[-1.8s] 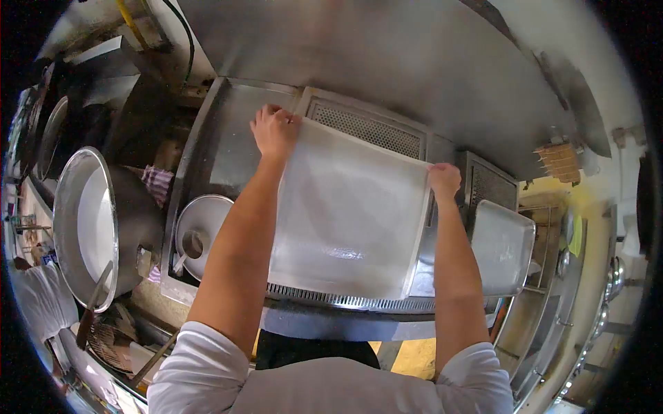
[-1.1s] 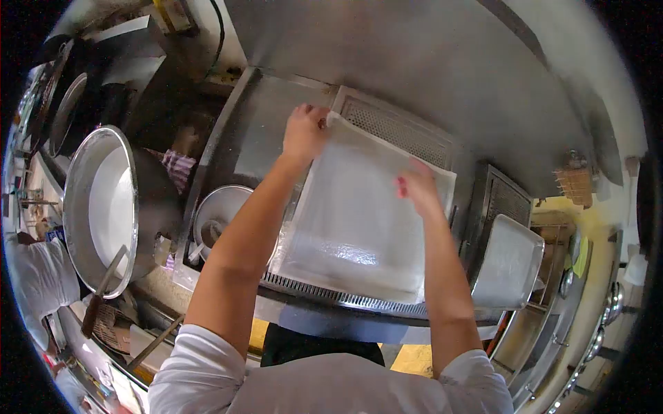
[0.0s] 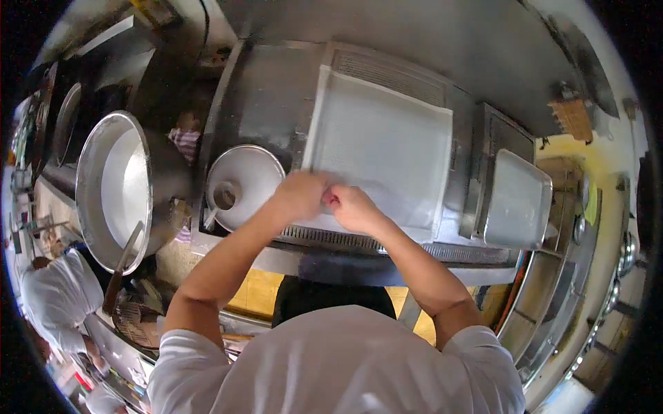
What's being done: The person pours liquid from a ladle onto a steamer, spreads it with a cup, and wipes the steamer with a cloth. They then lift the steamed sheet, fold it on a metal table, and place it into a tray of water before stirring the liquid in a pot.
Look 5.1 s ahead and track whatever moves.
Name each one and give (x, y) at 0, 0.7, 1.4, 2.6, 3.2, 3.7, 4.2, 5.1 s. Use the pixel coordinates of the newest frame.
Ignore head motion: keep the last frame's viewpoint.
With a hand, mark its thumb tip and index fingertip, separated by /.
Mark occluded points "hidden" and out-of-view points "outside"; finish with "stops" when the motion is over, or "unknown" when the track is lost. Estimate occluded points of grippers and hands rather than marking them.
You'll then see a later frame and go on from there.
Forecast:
long ladle with wooden handle: (124, 254) (124, 254) (124, 254) (124, 254) (124, 254) (124, 254) (96, 214) (136, 238)
left hand: (314, 201)/(320, 190) (393, 216)/(401, 199) (356, 254)/(357, 240) (332, 296)/(334, 285) (299, 328)/(291, 317) (172, 342)/(164, 334) (149, 333)/(141, 326) (122, 284)/(123, 277)
right hand: (328, 201)/(326, 197) (453, 152)/(460, 142) (436, 178)/(456, 151) (432, 233)/(430, 227) (322, 329)/(321, 324) (124, 355)/(96, 354) (62, 246)/(66, 238) (134, 289)/(136, 281)

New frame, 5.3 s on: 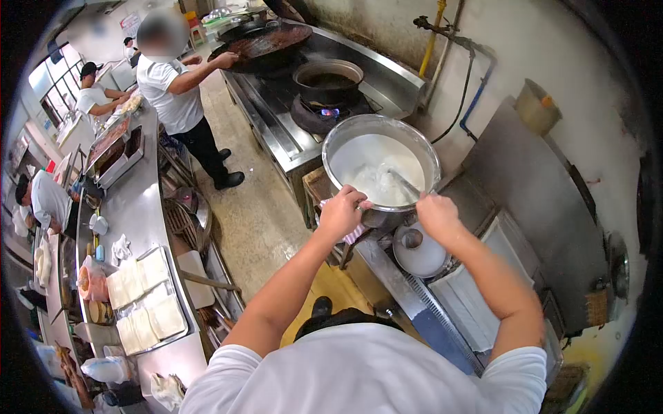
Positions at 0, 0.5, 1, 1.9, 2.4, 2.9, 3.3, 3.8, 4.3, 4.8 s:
long ladle with wooden handle: (408, 186) (408, 200) (416, 190) (430, 177) (421, 184) (445, 191) (443, 178) (437, 152) (425, 135) (423, 156)
small metal cup with handle: (411, 239) (411, 239) (411, 239) (411, 239) (411, 239) (411, 239) (411, 239) (411, 239) (416, 235) (430, 229)
left hand: (370, 204)/(364, 201) (370, 203)/(365, 199) (367, 204)/(362, 197) (373, 202)/(369, 197) (388, 190)/(380, 181) (441, 195)/(449, 188) (450, 184)/(457, 182) (437, 150)/(444, 142) (426, 127)/(427, 117) (417, 149)/(418, 142)
right hand: (426, 210)/(427, 207) (433, 206)/(433, 206) (433, 210)/(435, 209) (450, 196)/(446, 194) (438, 200)/(436, 204) (461, 196)/(460, 180) (421, 251)/(419, 249) (403, 242)/(399, 244) (410, 238)/(406, 239) (420, 237)/(417, 237)

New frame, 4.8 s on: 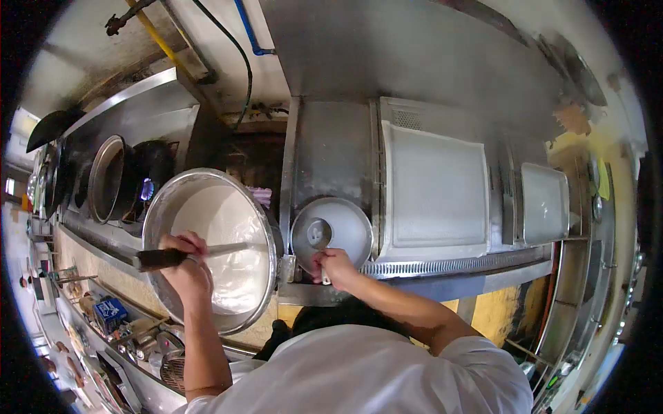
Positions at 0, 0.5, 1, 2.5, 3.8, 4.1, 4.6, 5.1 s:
long ladle with wooden handle: (210, 250) (203, 256) (170, 245) (160, 342) (229, 318) stops
small metal cup with handle: (318, 234) (343, 236) (352, 207) (197, 225) (450, 231) (470, 205) (464, 203) (469, 212)
left hand: (197, 248)/(186, 248) (190, 237)/(185, 237) (142, 243)/(133, 240) (152, 335)/(146, 342) (371, 319)/(368, 312) (391, 311)/(389, 305) (384, 307)/(382, 301) (356, 302)/(353, 296)
right hand: (315, 256)/(313, 260) (367, 264)/(363, 255) (381, 236)/(375, 229) (214, 230)/(216, 225) (454, 244)/(461, 251) (468, 218)/(470, 224) (464, 215)/(465, 219) (473, 225)/(473, 226)

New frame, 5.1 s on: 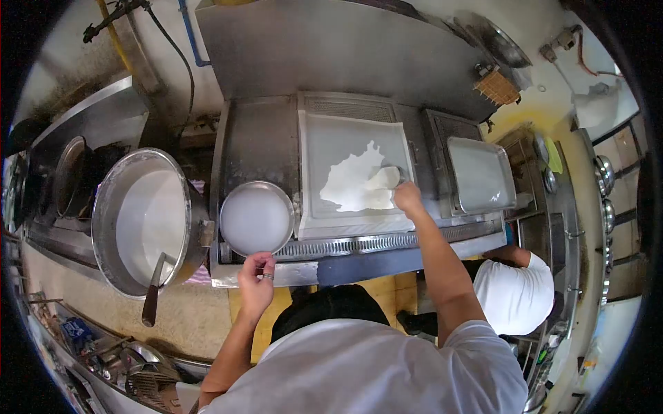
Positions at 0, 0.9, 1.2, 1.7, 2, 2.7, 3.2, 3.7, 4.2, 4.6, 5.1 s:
small metal cup with handle: (386, 178) (410, 137) (417, 147) (422, 153) (415, 149) (322, 181) (253, 219) (242, 230) stops
left hand: (270, 261)/(268, 256) (360, 212)/(334, 193) (358, 163)/(330, 151) (393, 148)/(370, 129) (390, 166)/(377, 151) (269, 239)/(268, 234) (263, 276)/(258, 269) (289, 326)/(279, 320) (319, 397)/(309, 398) outside outside
right hand: (397, 193)/(397, 196) (414, 169)/(412, 151) (422, 182)/(417, 165) (430, 185)/(426, 170) (426, 182)/(424, 164) (344, 209)/(335, 202) (265, 237)/(265, 235) (293, 315)/(282, 304) (310, 391)/(294, 386) outside outside

